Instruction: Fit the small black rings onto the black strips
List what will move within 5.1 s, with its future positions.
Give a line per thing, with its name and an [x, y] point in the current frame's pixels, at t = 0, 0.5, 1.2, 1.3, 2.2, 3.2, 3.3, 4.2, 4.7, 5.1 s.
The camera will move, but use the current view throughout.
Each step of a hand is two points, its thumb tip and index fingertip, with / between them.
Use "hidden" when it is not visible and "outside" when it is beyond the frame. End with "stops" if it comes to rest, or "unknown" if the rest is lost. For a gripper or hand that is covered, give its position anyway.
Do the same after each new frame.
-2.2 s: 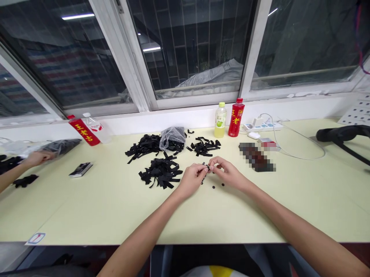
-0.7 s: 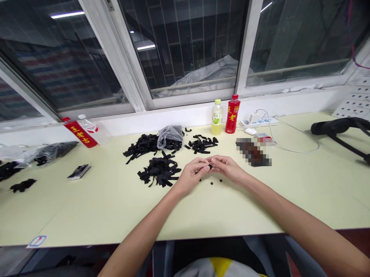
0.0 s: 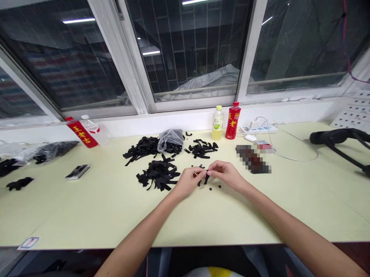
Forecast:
black fabric strip: hidden hidden hidden hidden hidden [198, 168] [197, 169] [201, 167] [202, 167] [208, 160]
left hand: [210, 172]/[206, 180] [212, 174]/[208, 179] [164, 155]/[165, 159] [168, 155]/[170, 159] [185, 162]/[187, 166] [195, 171]/[200, 169] [196, 171]/[201, 170] [203, 168]/[199, 172] [204, 166]/[200, 170] [187, 166]/[184, 170]

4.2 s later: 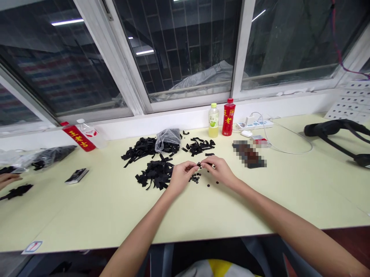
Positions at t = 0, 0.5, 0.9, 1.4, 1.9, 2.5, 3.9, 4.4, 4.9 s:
black fabric strip: [199, 165] [200, 165] [205, 158] [202, 161] [204, 158] [204, 158] [199, 169] [206, 167] [207, 162]
left hand: [200, 165]/[197, 170] [201, 164]/[198, 167] [186, 165]/[183, 168] [192, 166]/[189, 167] [190, 166]/[188, 167] [183, 162]/[183, 165] [200, 163]/[199, 174] [208, 170]/[203, 173] [206, 169]/[201, 175]
right hand: [199, 164]/[199, 170] [199, 164]/[199, 167] [205, 156]/[207, 159] [203, 159]/[203, 161] [205, 156]/[206, 159] [206, 156]/[206, 159] [195, 168]/[201, 171] [195, 169]/[204, 170] [198, 166]/[204, 169]

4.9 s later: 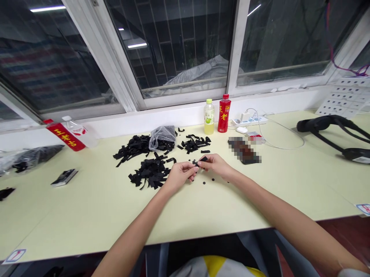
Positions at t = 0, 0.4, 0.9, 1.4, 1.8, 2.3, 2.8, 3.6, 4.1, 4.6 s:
black fabric strip: [202, 160] [200, 163] [197, 164] [186, 159] [186, 159] [187, 159] [190, 162] [194, 164] [193, 166] [194, 162]
left hand: [201, 167]/[196, 173] [202, 171]/[198, 175] [201, 167]/[197, 171] [192, 159]/[187, 164] [192, 160]/[188, 164] [192, 161]/[188, 165] [196, 162]/[191, 166] [201, 165]/[198, 171] [200, 163]/[195, 174] [199, 163]/[193, 169]
right hand: [193, 164]/[199, 166] [193, 162]/[202, 166] [191, 164]/[199, 170] [209, 156]/[208, 160] [200, 165]/[195, 165] [196, 171]/[195, 175] [199, 172]/[198, 175] [190, 166]/[197, 165] [190, 169]/[192, 164] [196, 160]/[197, 158]

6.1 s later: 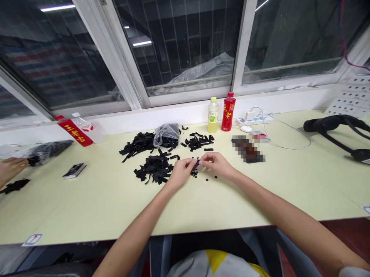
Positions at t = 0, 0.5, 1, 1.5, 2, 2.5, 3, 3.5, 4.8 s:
black fabric strip: hidden hidden hidden hidden [189, 145] [197, 159] [199, 163] [200, 161] [204, 153]
left hand: [201, 160]/[198, 168] [169, 155]/[171, 154] [185, 156]/[187, 156] [190, 149]/[188, 148] [191, 138]/[188, 141] [199, 160]/[192, 160] [200, 155]/[193, 158] [202, 159]/[199, 163] [196, 159]/[197, 163]
right hand: [194, 164]/[200, 164] [203, 154]/[204, 158] [203, 160]/[200, 162] [204, 157]/[202, 160] [201, 153]/[198, 151] [195, 159]/[195, 157] [199, 159]/[201, 166] [198, 160]/[205, 169] [206, 149]/[206, 153]

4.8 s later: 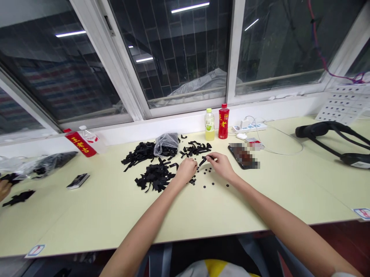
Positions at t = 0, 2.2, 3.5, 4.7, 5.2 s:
black fabric strip: [203, 161] [201, 169] [192, 160] [199, 166] [201, 167]
left hand: [195, 167]/[197, 170] [207, 168]/[202, 175] [197, 158]/[194, 162] [203, 167]/[200, 171] [206, 167]/[204, 170]
right hand: [204, 157]/[204, 160] [197, 166]/[205, 168] [209, 163]/[210, 165] [198, 167]/[202, 168] [196, 167]/[203, 165]

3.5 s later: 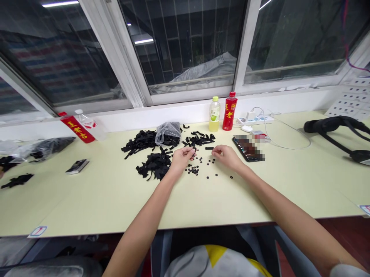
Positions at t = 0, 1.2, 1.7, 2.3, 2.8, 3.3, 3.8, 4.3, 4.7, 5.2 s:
black fabric strip: [194, 150] [201, 157] [203, 158] [201, 161] [200, 155] [200, 157] [200, 154] stops
left hand: [200, 149]/[195, 153] [205, 158]/[202, 161] [208, 158]/[205, 161] [207, 153]/[203, 163] [200, 151]/[199, 157] [193, 152]/[197, 156] [195, 151]/[196, 158] [198, 152]/[198, 158] stops
right hand: [211, 154]/[212, 157] [200, 157]/[204, 159] [199, 157]/[205, 156] [198, 160]/[200, 161] [206, 154]/[209, 146] [223, 147]/[228, 138] [223, 146]/[226, 137] [218, 147]/[223, 139] [218, 148]/[221, 140] [221, 145]/[226, 136]

